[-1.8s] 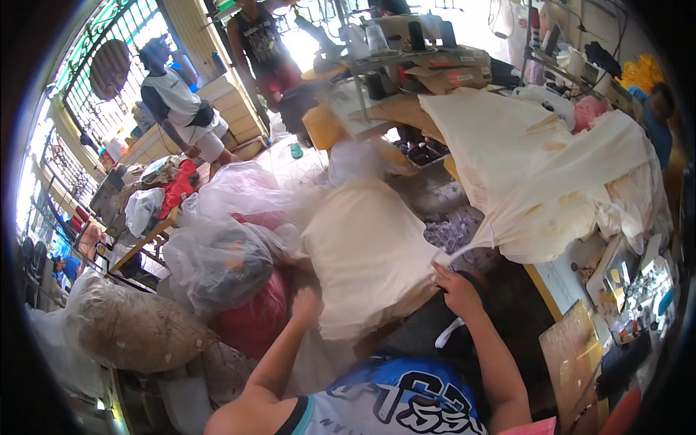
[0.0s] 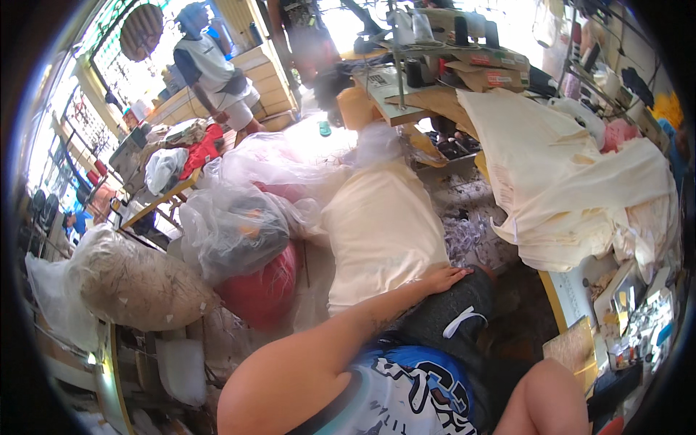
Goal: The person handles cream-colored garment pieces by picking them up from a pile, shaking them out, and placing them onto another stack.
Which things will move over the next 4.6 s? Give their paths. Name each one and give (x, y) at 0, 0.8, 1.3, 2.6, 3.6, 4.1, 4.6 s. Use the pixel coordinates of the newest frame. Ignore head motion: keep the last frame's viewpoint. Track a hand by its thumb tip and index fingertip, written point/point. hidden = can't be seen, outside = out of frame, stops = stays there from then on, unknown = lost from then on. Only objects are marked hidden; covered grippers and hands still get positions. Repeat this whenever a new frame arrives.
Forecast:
cream garment piece: (576, 201) (576, 201) (576, 201) (576, 201) (576, 201) (578, 211) (522, 193)
left hand: (464, 274)/(470, 272) (465, 276)/(472, 272) (466, 278)/(471, 274) (463, 277)/(469, 272) (460, 277)/(466, 270) (515, 238)/(506, 222) (381, 165)/(383, 149)

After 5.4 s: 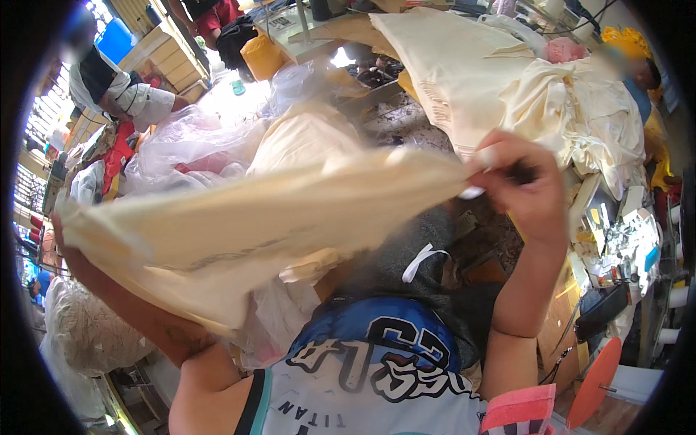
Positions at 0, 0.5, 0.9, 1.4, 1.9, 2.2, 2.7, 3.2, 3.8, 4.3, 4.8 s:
cream garment piece: (266, 223) (281, 104) (303, 171) (331, 175) (341, 171) (334, 169) (341, 168) (341, 168) (341, 168) (341, 168) hidden
cream garment piece: hidden hidden (505, 140) (505, 140) (505, 140) (505, 140) (506, 139) (437, 143) (326, 203) (279, 110) (325, 181)
small black scissors: (520, 173) (433, 63) (435, 153) (431, 216) hidden hidden hidden (535, 154) (527, 176) (418, 68) (423, 167)
left hand: (70, 228)/(67, 210) (108, 147)/(117, 137) (245, 248)/(247, 249) (375, 180)/(376, 172) (412, 186)/(409, 191) (408, 187)/(403, 190) (457, 147)/(444, 143) (236, 164)/(227, 166) (69, 208)/(69, 200) (113, 132)/(109, 123) (285, 240)/(281, 241)
right hand: (477, 173)/(477, 170) (401, 42)/(400, 48) (400, 203)/(396, 195) (424, 219)/(433, 218) (421, 196)/(427, 197) (424, 197)/(431, 201) (467, 217)/(475, 215) (536, 152)/(542, 123) (495, 157)/(498, 151) (394, 60)/(404, 59) (397, 223)/(387, 216)

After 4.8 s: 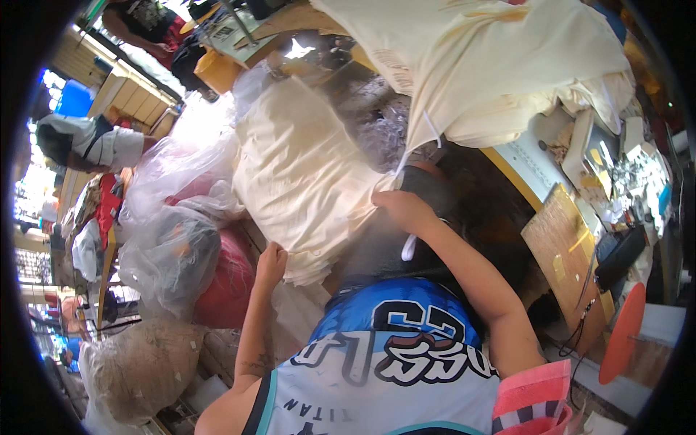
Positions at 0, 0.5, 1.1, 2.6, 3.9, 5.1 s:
cream garment piece: (304, 179) (304, 174) (304, 170) (338, 241) hidden hidden
cream garment piece: (489, 71) (489, 71) (489, 71) (252, 257) (302, 186) (307, 167)
small black scissors: (391, 145) (410, 197) hidden hidden hidden hidden
left hand: (282, 248)/(279, 249) (392, 159)/(397, 160) (387, 174)/(388, 186) (108, 288)/(82, 285) (261, 267)/(256, 269) (383, 163)/(379, 169)
right hand: (386, 205)/(375, 200) (404, 202)/(412, 196) (396, 177)/(404, 178) (432, 87)/(433, 67) (393, 189)/(386, 179) (403, 177)/(406, 173)

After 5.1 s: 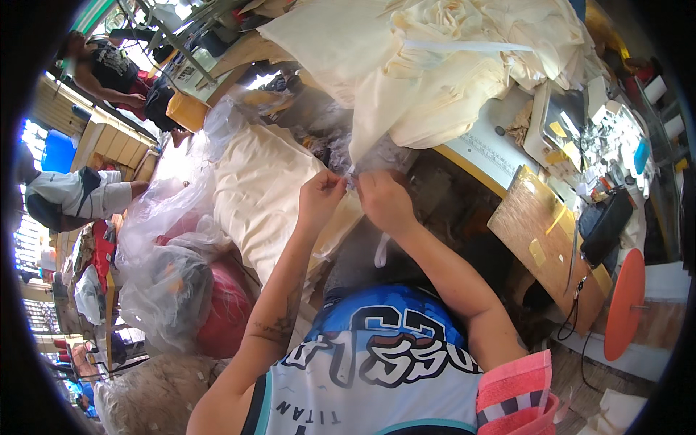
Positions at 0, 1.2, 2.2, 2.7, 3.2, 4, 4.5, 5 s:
cream garment piece: (266, 196) (287, 269) (287, 269) hidden hidden hidden hidden hidden
cream garment piece: (419, 92) (275, 190) (178, 180) (258, 207) (264, 201) (254, 200) (236, 226) (236, 226)
small black scissors: hidden (378, 136) (336, 100) (365, 169) (382, 215) hidden hidden hidden
left hand: (343, 179)/(341, 185) (164, 254)/(158, 232) (124, 275)/(122, 267) (272, 262)/(269, 263) (352, 183)/(349, 173) (342, 208)/(352, 187) (356, 205)/(363, 186) (351, 201)/(360, 197)
right hand: (363, 189)/(366, 185) (366, 136)/(368, 118) (310, 108)/(311, 109) (375, 210)/(359, 204) (375, 220)/(384, 211) (354, 203)/(358, 199) (382, 184)/(384, 180) (381, 191)/(384, 199)

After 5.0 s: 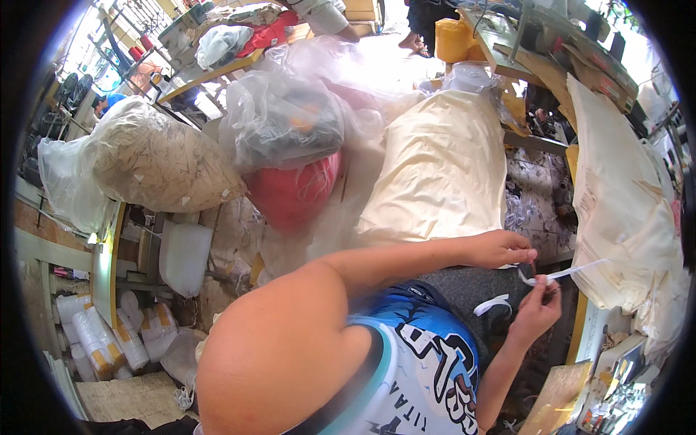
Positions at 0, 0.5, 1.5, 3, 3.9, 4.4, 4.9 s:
cream garment piece: (631, 256) (619, 239) (618, 238) (548, 198) (448, 121) (436, 174) (446, 173)
small black scissors: hidden hidden (532, 255) hidden (602, 176) (512, 264) (512, 293)
left hand: (531, 262)/(528, 264) (551, 255)/(548, 256) (524, 239)/(518, 235) (485, 157)/(473, 169) (336, 14)/(347, 12) (342, 201)/(336, 190) (512, 231)/(518, 217)
right hand: (543, 278)/(536, 283) (517, 281)/(517, 283) (530, 251)/(533, 259) (623, 276)/(635, 265) (623, 144)/(615, 135) (514, 266)/(513, 251) (509, 291)/(516, 290)

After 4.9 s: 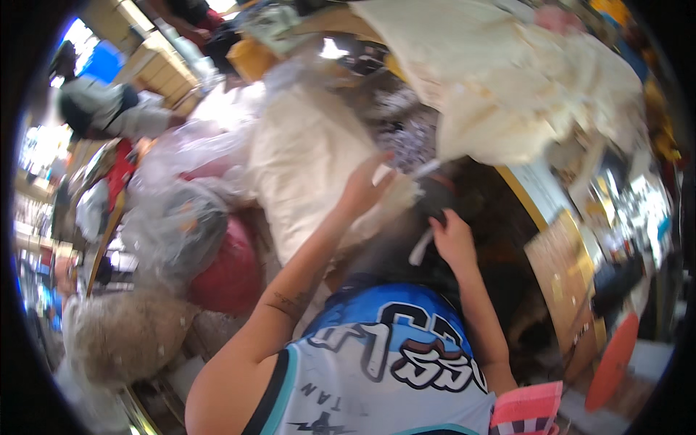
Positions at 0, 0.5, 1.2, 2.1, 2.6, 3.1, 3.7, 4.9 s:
cream garment piece: (315, 169) (313, 168) (346, 197) (346, 197) (346, 197) hidden hidden hidden
cream garment piece: (511, 114) (511, 114) (538, 117) (348, 230) (262, 101) (315, 171) (306, 167) (307, 172)
cream garment piece with green logo: hidden hidden hidden (587, 98) (587, 98) (587, 98) (587, 98) (542, 99)
small black scissors: (438, 219) hidden hidden hidden (435, 32) (418, 191) (432, 230) (457, 221)
left hand: (391, 173)/(389, 156) (414, 179)/(414, 184) (451, 136)/(450, 133) (235, 160)/(231, 141) (124, 144)/(124, 136) (283, 244)/(284, 240) (395, 176)/(399, 164) (461, 167)/(458, 146)
right hand: (433, 219)/(442, 213) (422, 178)/(422, 193) (458, 219)/(454, 225) (436, 200)/(428, 183) (405, 26)/(400, 38) (418, 193)/(412, 186) (429, 234)/(434, 226) (449, 216)/(457, 217)

